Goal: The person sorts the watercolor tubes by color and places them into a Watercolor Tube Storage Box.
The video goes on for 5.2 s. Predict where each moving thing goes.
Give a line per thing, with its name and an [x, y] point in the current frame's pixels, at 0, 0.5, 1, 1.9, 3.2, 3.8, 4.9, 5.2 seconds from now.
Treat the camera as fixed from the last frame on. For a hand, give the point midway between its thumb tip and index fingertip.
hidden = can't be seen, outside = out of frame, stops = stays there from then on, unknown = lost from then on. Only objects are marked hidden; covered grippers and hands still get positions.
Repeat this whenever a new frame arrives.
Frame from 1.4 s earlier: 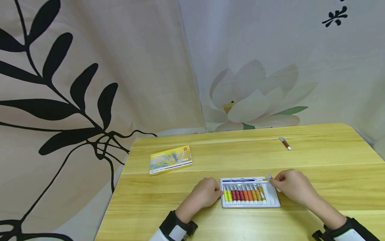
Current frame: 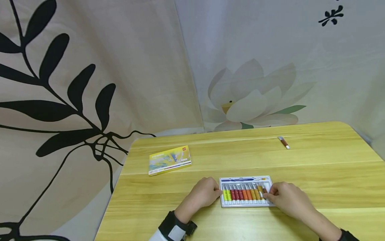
dark brown paint tube: [283, 143] [283, 143] [283, 143] [283, 143] [283, 142] [282, 145] [272, 190] [270, 192]
right hand: [265, 199] [266, 199] [266, 199] [264, 198] [279, 143] [281, 149] [266, 191] [266, 193]

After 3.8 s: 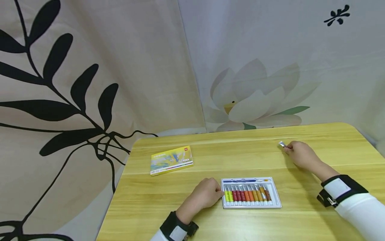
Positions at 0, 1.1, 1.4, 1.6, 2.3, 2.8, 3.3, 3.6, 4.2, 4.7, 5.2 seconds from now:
reddish-brown paint tube: [267, 194] [267, 194] [267, 194] [267, 194] [267, 194] [267, 194] [267, 194] [267, 194] [267, 195] [273, 193] [276, 190]
dark brown paint tube: [285, 147] [275, 192] [272, 194] [272, 194] [272, 195] [272, 195] [272, 195] [272, 195] [272, 194] [277, 193] [280, 190]
white paint tray with tubes: [250, 193] [250, 193] [250, 193] [250, 193] [250, 193] [250, 193] [250, 193] [250, 193] [251, 194] [256, 193] [260, 190]
left hand: [219, 196] [218, 197] [218, 197] [218, 197] [219, 197] [220, 197] [220, 197] [218, 197] [217, 194] [181, 167] [159, 159]
right hand: [284, 150] [269, 193] [268, 195] [270, 196] [273, 200] [274, 200] [275, 191] [274, 195] [277, 196] [280, 193] [284, 190]

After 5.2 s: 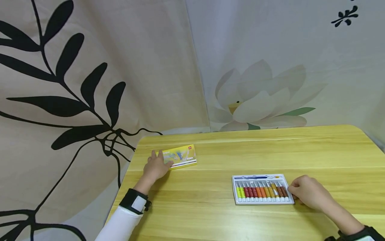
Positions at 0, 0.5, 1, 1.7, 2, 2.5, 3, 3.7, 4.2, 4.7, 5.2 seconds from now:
reddish-brown paint tube: [279, 191] [284, 187] [286, 183] [277, 182] [275, 183] [274, 184] [274, 184] [274, 184] [273, 184] [266, 184] [264, 184]
dark brown paint tube: [283, 191] [288, 188] [290, 184] [282, 183] [279, 184] [278, 185] [278, 185] [278, 184] [278, 184] [271, 184] [268, 184]
white paint tray with tubes: [262, 189] [267, 186] [268, 182] [260, 179] [258, 179] [258, 180] [258, 180] [258, 181] [257, 180] [255, 181] [258, 181]
yellow paint box sleeve: [176, 158] [176, 160] [185, 167] [201, 171] [205, 172] [207, 173] [210, 174] [213, 174] [216, 174] [228, 179] [232, 180]
left hand: [163, 156] [163, 165] [170, 168] [185, 170] [188, 172] [190, 172] [193, 171] [195, 172] [198, 174] [207, 179] [210, 180]
right hand: [287, 191] [292, 188] [295, 186] [284, 185] [282, 186] [281, 186] [280, 185] [280, 186] [279, 185] [273, 184] [270, 184]

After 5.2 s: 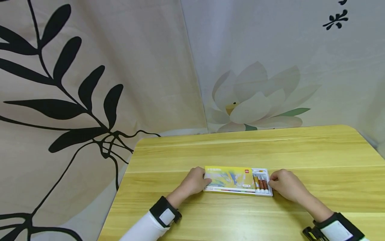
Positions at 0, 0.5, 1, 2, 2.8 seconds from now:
yellow paint box sleeve: [229, 180] [232, 181] [236, 181] [242, 193] [241, 192]
left hand: [207, 180] [210, 182] [213, 183] [214, 199] [213, 197]
right hand: [266, 184] [263, 183] [259, 182] [266, 196] [263, 194]

